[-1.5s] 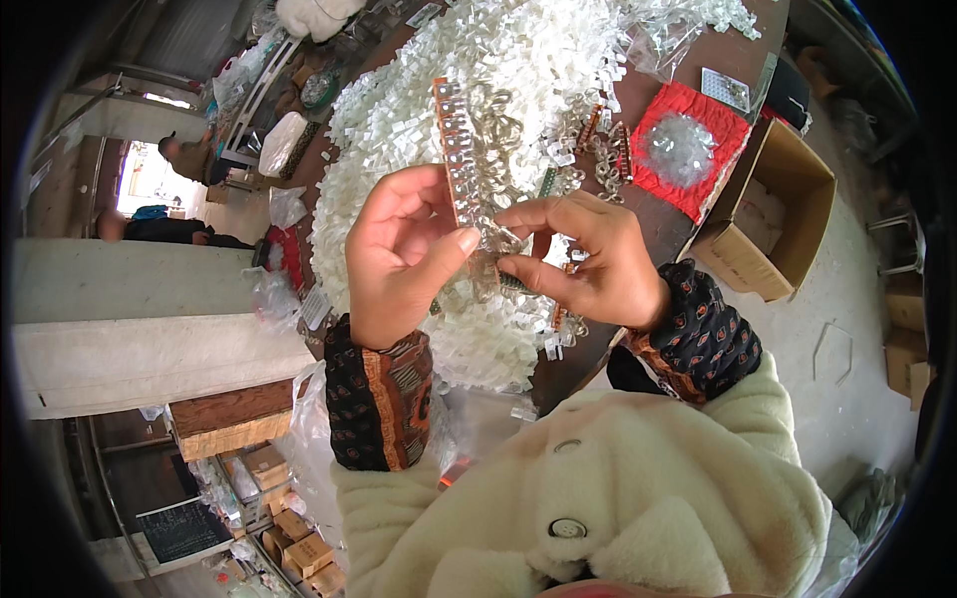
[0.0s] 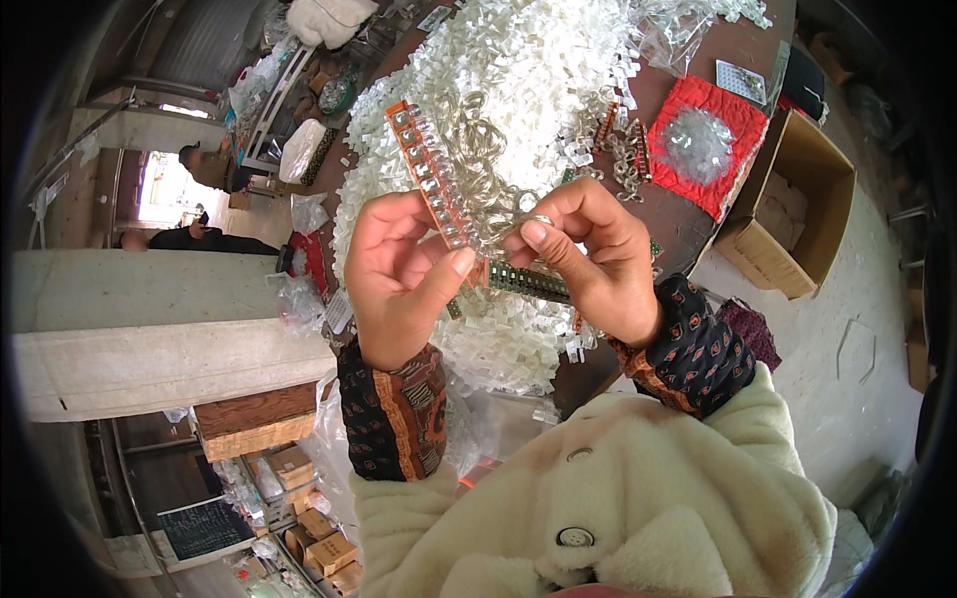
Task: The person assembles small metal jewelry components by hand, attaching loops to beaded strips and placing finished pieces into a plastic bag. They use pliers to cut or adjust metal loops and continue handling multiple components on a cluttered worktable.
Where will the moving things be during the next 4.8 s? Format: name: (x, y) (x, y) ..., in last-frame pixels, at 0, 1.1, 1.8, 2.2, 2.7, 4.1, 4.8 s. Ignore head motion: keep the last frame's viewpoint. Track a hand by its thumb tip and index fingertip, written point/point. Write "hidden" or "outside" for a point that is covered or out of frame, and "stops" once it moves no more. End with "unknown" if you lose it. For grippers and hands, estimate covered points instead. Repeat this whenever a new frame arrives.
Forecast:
orange strip with metal loops: (434, 182) (395, 194) (406, 186) (427, 198) (414, 214) (365, 230) (376, 252)
green strip with metal loops: (531, 281) (501, 263) (480, 279) (512, 276) (518, 279) (539, 203) (671, 235)
left hand: (465, 253)/(427, 195) (442, 246)/(393, 195) (449, 246)/(405, 197) (472, 252)/(422, 201) (460, 243)/(405, 208) (364, 254)/(366, 226) (377, 266)/(372, 258)
right hand: (531, 234)/(535, 232) (534, 222)/(535, 216) (488, 265)/(495, 215) (509, 230)/(507, 229) (535, 204)/(529, 204) (562, 139)/(555, 150) (663, 191)/(665, 199)

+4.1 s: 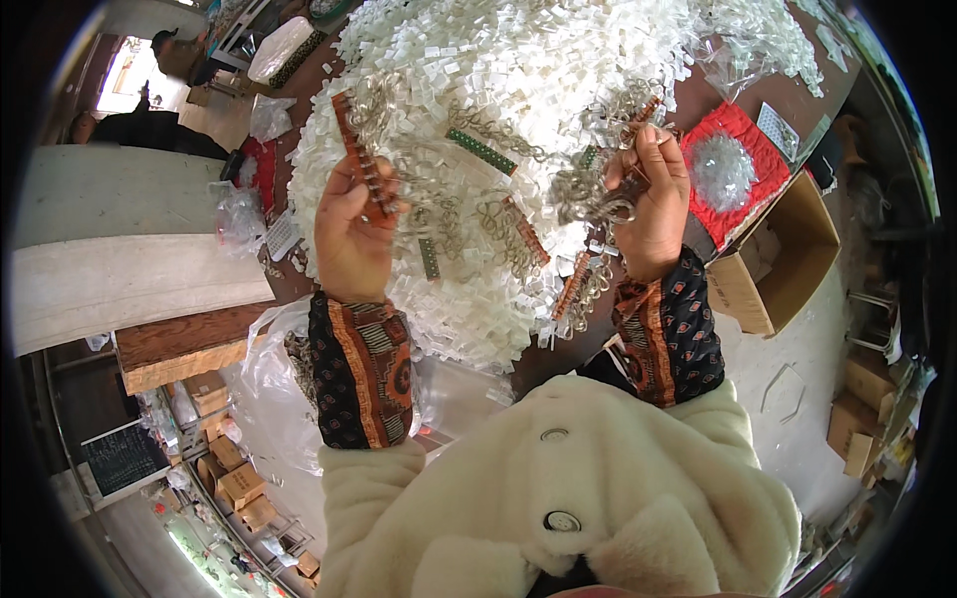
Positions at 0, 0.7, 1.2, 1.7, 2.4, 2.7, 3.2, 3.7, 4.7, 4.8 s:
orange strip with metal loops: (363, 157) (343, 177) (354, 175) stops
green strip with metal loops: (595, 187) (677, 251) (668, 225) hidden hidden hidden hidden hidden hidden hidden
orange strip with metal loops: hidden hidden hidden hidden hidden hidden hidden hidden (316, 275) (336, 264)
left hand: (355, 189)/(365, 151) (340, 194)/(337, 183) (462, 250)/(461, 242) (510, 342)/(510, 331) (364, 442)/(367, 433) (289, 363)/(289, 355) (324, 381)/(315, 378) (327, 389)/(324, 384) (245, 383)/(246, 354) (255, 370)/(258, 340)
right hand: (649, 129)/(636, 137) (685, 205)/(682, 213) (674, 183)/(678, 193) (696, 199)/(704, 181) (467, 286)/(455, 284) (357, 399)/(343, 402) (355, 404)/(343, 408) (331, 391)/(317, 383) (375, 272)/(368, 282) (401, 260)/(393, 273)

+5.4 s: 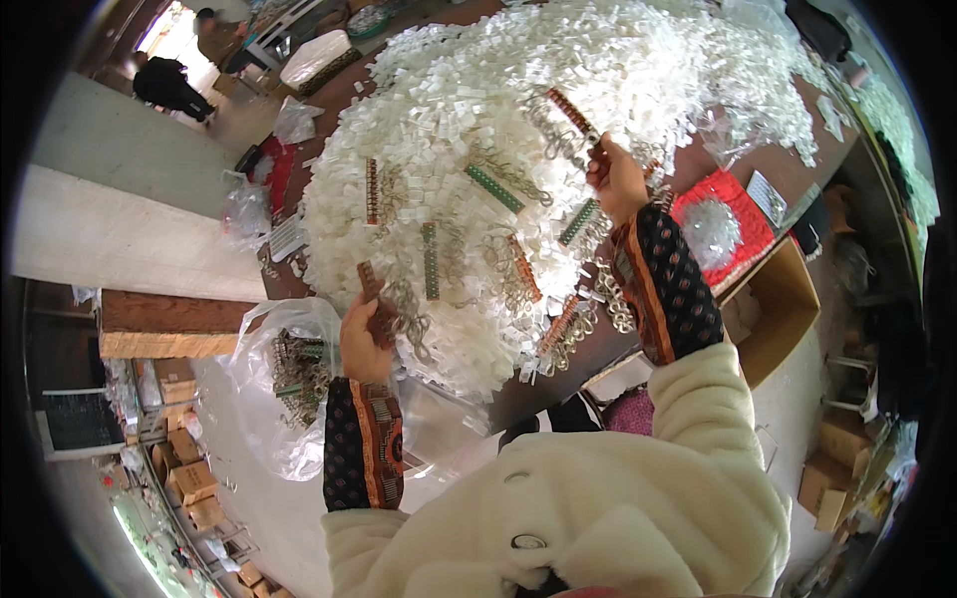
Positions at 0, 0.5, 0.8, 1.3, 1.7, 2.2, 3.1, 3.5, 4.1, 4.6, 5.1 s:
orange strip with metal loops: (374, 299) (415, 162) (416, 169) stops
orange strip with metal loops: hidden hidden hidden hidden hidden hidden (294, 240) (371, 250) (370, 259) stops
red-brown strip with metal loops: hidden hidden hidden hidden hidden hidden (342, 341) (380, 321) (386, 329) (391, 335) (391, 335)
green and brown strip with tangled loops: hidden hidden hidden hidden hidden hidden hidden hidden hidden (303, 390) (237, 409)
left hand: (369, 296)/(378, 275) (419, 163)/(421, 164) (424, 178)/(414, 162) (271, 403)/(269, 392) (304, 392)/(301, 374) (297, 406)/(294, 392) (288, 415)/(281, 390) (417, 353)/(401, 332) (289, 402)/(278, 381) (300, 402)/(293, 386) (245, 415)/(240, 403)
right hand: (607, 136)/(597, 144) (594, 133)/(598, 135) (668, 203)/(660, 194) (539, 283)/(527, 279) (312, 366)/(303, 363) (301, 350)/(291, 345) (293, 245)/(301, 257) (369, 252)/(388, 249) (312, 362)/(311, 360) (327, 410)/(317, 392) (323, 432)/(315, 417)

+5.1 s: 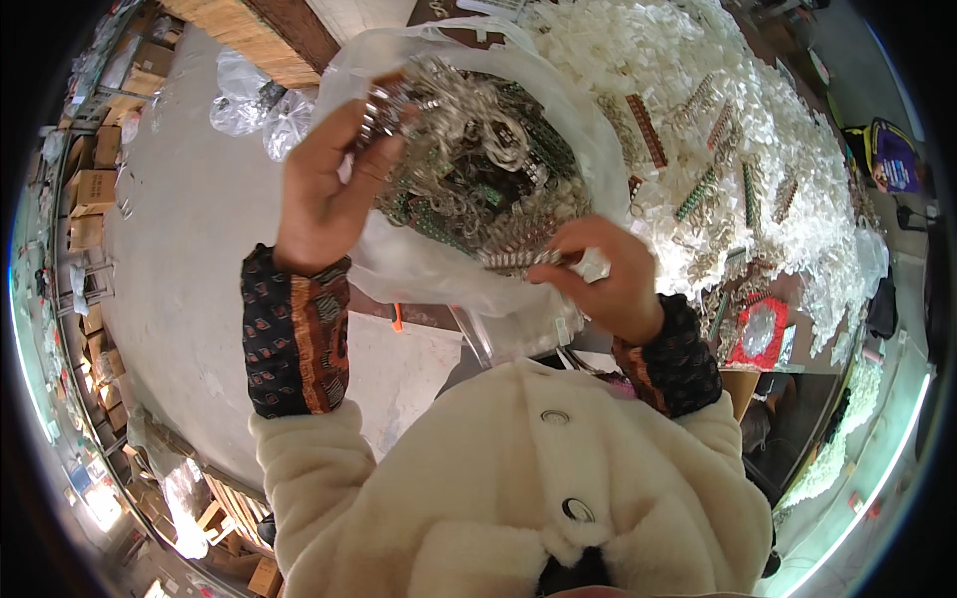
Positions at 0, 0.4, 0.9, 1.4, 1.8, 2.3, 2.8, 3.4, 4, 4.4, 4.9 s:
green and orange strip with loops: (523, 259) (611, 145) (654, 318) (581, 323) (593, 330) stops
green and brown strip with tangled loops: (383, 117) (382, 65) (421, 129) (305, 76) (287, 101) (318, 133) (312, 114) (560, 181) (726, 390) (721, 449) (704, 513)
left hand: (394, 138)/(401, 112) (398, 93)/(416, 68) (440, 130)/(446, 109) (299, 67)/(327, 46) (269, 99)/(301, 81) (278, 128)/(318, 118) (264, 96)/(306, 81) (566, 187)/(597, 139) (754, 349)/(754, 395) (717, 405)/(715, 423) (709, 507)/(744, 477)
right hand: (543, 267)/(563, 243) (700, 170)/(681, 154) (687, 322)/(686, 316) (605, 342)/(607, 339) (635, 318)/(638, 314) (428, 142)/(431, 114) outside/(472, 46) (748, 284)/(705, 314) (720, 454)/(733, 401) (755, 479)/(746, 470) (734, 500)/(726, 492)

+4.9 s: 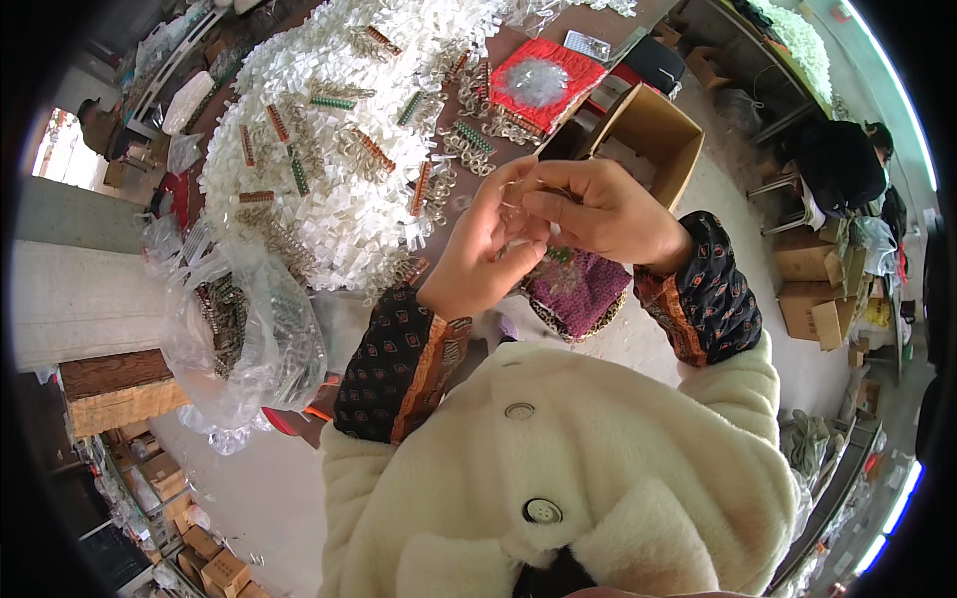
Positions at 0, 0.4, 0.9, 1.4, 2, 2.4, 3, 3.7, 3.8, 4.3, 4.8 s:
green and brown strip with tangled loops: (550, 257) (541, 277) (504, 263) (422, 242) (511, 272) (520, 295) (487, 248) (516, 263) (514, 265) (477, 237) (480, 230)
left hand: (539, 248)/(534, 171) (496, 214)/(516, 180) (460, 204)/(469, 202) (496, 216)/(479, 157) (462, 223)/(487, 201) (475, 238)/(499, 211) (465, 205)/(464, 200) (487, 238)/(506, 194) (493, 239)/(504, 198) (463, 188)/(463, 180) (448, 203)/(443, 198)
right hand: (530, 204)/(521, 213) (570, 174)/(521, 170) (522, 207)/(497, 177) (483, 227)/(478, 166) (497, 208)/(480, 154) (485, 218)/(468, 171) (488, 204)/(466, 178) (491, 218)/(468, 134) (491, 219)/(464, 152) (487, 220)/(482, 191) (496, 198)/(496, 196)

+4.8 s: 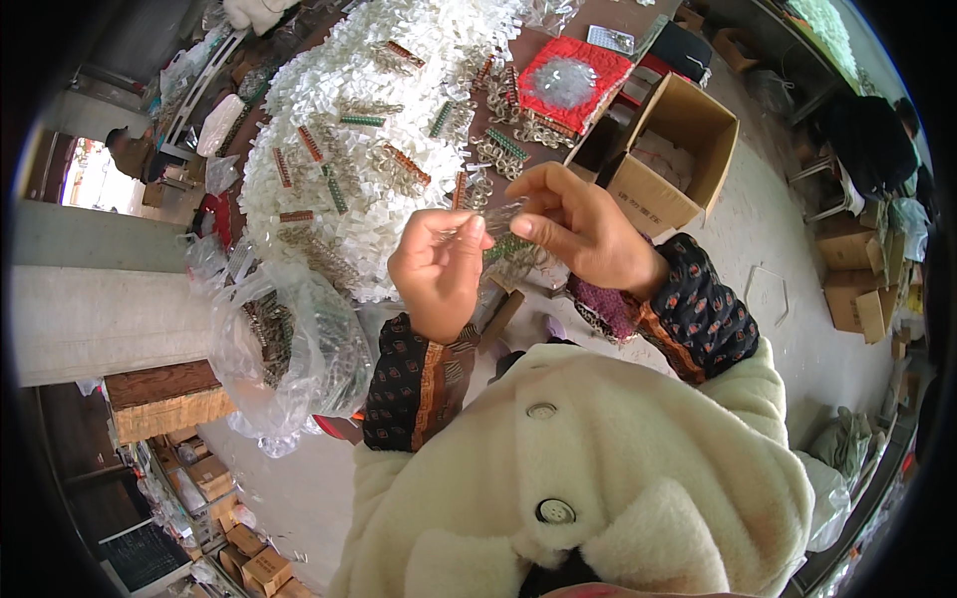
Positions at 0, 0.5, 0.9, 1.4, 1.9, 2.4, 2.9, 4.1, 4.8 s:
green and brown strip with tangled loops: (508, 248) (547, 265) (529, 248) (527, 276) (540, 276) (512, 274) (502, 283) (549, 275) (626, 285)
left hand: (475, 224)/(470, 218) (501, 246)/(494, 238) (495, 246)/(496, 237) (501, 254)/(500, 250) (498, 252)/(494, 246) (494, 248)/(490, 244) (492, 252)/(488, 248) (533, 214)/(529, 216) (635, 237)/(624, 231)
right hand: (522, 216)/(523, 214) (517, 231)/(493, 220) (535, 232)/(503, 210) (553, 253)/(524, 239) (551, 271)/(530, 258) (555, 277)/(536, 270) (559, 293)/(541, 286) (582, 278)/(586, 260) (646, 240)/(643, 248)

